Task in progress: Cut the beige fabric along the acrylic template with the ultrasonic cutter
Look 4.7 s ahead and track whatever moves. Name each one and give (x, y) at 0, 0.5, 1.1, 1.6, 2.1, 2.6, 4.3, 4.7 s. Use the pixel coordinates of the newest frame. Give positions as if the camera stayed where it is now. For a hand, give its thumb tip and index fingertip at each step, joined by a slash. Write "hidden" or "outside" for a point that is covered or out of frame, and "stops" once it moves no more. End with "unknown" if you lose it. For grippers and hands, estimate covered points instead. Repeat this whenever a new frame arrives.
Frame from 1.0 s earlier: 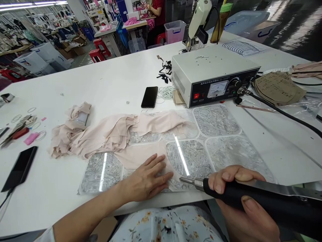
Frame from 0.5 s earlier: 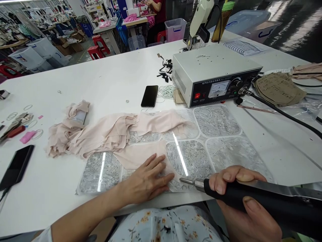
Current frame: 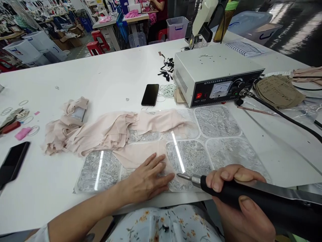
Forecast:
black handheld ultrasonic cutter: (261, 196) (254, 195) (248, 190) (244, 189) (240, 185) (236, 179) (272, 186) (283, 192)
beige fabric piece: (149, 155) (149, 155) (149, 155) (149, 155) (149, 155) (150, 155) (133, 159) (133, 159)
left hand: (167, 187)/(174, 176) (168, 187)/(173, 176) (167, 187)/(174, 176) (167, 187)/(174, 177) (167, 186)/(173, 177) (167, 187)/(174, 177) (165, 129)/(166, 122) (167, 121)/(166, 115)
right hand: (247, 195)/(245, 184) (232, 186)/(233, 180) (223, 183)/(227, 178) (218, 180)/(223, 176) (212, 173)/(217, 170) (206, 167)/(212, 164) (254, 174)/(255, 168) (258, 176)/(259, 167)

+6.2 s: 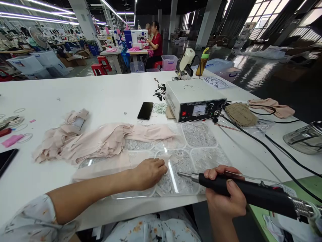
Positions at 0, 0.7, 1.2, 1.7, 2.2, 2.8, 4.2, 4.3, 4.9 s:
black handheld ultrasonic cutter: (247, 192) (261, 196) (261, 189) (258, 183) (263, 183) (258, 180) (251, 173) (251, 173) (247, 175)
beige fabric piece: (141, 172) (153, 174) (154, 176) (155, 177) (152, 175) (153, 177) (154, 178) (154, 179) (153, 181)
left hand: (162, 175)/(163, 179) (158, 176)/(163, 178) (172, 169)/(179, 169) (170, 169)/(181, 170) (170, 168)/(181, 169) (170, 170)/(181, 170) (170, 171)/(179, 171) (170, 171)/(179, 172) (167, 171)/(177, 173)
right hand: (228, 182)/(227, 172) (241, 184)/(242, 173) (243, 181)/(245, 170) (249, 181)/(247, 169) (246, 176)/(244, 166) (245, 175)/(243, 165) (235, 169)/(237, 165) (237, 170)/(238, 164) (235, 172)/(236, 166)

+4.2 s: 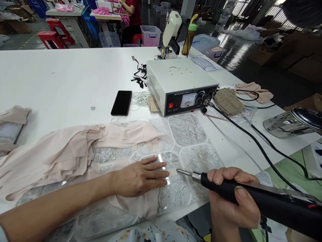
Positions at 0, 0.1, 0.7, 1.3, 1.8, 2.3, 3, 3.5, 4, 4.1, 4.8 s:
black handheld ultrasonic cutter: (259, 196) (259, 196) (255, 201) (245, 199) (244, 201) (248, 206) (258, 209) (286, 241) outside outside outside
beige fabric piece: (138, 194) (138, 194) (136, 197) (135, 197) (134, 198) (135, 199) (131, 199) (128, 193) (135, 184) (138, 182) (139, 177)
left hand: (156, 187)/(168, 184) (156, 187)/(167, 184) (153, 187)/(165, 185) (152, 187)/(165, 186) (152, 187)/(165, 186) (152, 187)/(165, 187) (148, 193)/(159, 186) (148, 192)/(155, 185) (151, 190)/(160, 185) (157, 198)/(168, 190) (161, 199)/(171, 189)
right hand: (238, 188)/(239, 183) (239, 189)/(240, 181) (238, 193)/(238, 185) (222, 187)/(224, 179) (221, 189)/(224, 182) (223, 194)/(224, 187) (225, 191)/(228, 183) (246, 219)/(251, 208) (255, 236)/(253, 219) (258, 240)/(257, 222) outside/(268, 234)

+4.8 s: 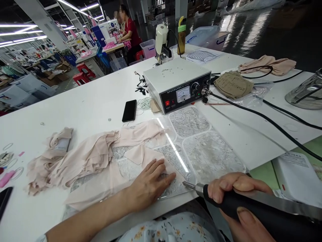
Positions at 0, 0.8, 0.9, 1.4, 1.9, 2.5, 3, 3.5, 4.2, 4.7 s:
black handheld ultrasonic cutter: (264, 211) (262, 198) (257, 189) (231, 169) (233, 167) (236, 167) (234, 165) (240, 165) (242, 165) (242, 166)
left hand: (166, 183)/(174, 175) (165, 183)/(174, 176) (165, 184)/(174, 176) (165, 184)/(175, 176) (166, 184)/(174, 176) (167, 184)/(175, 177) (165, 183)/(177, 177) (165, 185)/(176, 178) (166, 186)/(176, 179) (170, 191)/(178, 177)
right hand: (239, 200)/(242, 190) (238, 188)/(242, 181) (229, 176)/(233, 168) (207, 163)/(209, 153) (207, 160)/(208, 152) (208, 159)/(209, 152) (208, 158)/(210, 151) (215, 158)/(214, 151) (218, 161)/(217, 152) (218, 159)/(217, 152)

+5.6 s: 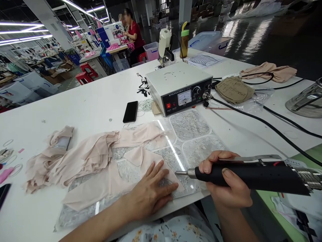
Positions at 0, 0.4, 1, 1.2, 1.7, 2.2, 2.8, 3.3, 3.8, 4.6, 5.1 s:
black handheld ultrasonic cutter: (248, 175) (246, 175) (243, 173) (242, 173) (246, 176) (251, 174) (242, 165) (241, 165) (241, 163) (235, 163) (238, 166)
left hand: (170, 196)/(178, 186) (170, 195)/(178, 187) (170, 197)/(178, 187) (170, 196)/(177, 184) (174, 177)/(170, 179) (176, 181)/(169, 178) (175, 183)/(170, 178) (177, 184)/(169, 171) (175, 182)/(168, 171) (174, 184)/(167, 176) (174, 183)/(166, 182)
right hand: (224, 168)/(222, 159) (224, 169)/(220, 159) (222, 167)/(219, 158) (223, 167)/(218, 158) (221, 170)/(220, 159) (226, 167)/(223, 158) (219, 162)/(217, 153) (218, 161)/(216, 153) (218, 160)/(216, 152) (212, 159)/(211, 150) (220, 162)/(218, 155)

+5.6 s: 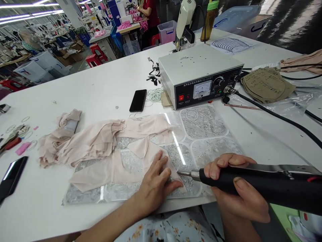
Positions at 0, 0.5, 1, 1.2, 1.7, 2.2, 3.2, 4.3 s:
black handheld ultrasonic cutter: (261, 184) (259, 184) (256, 188) (258, 188) (263, 188) (256, 184) (252, 178) (236, 169)
right hand: (236, 174)/(234, 165) (234, 177)/(234, 169) (236, 182)/(235, 172) (236, 181)/(234, 170) (233, 180)/(234, 175) (226, 173)/(226, 167) (218, 166)/(221, 162) (208, 158)/(211, 151)

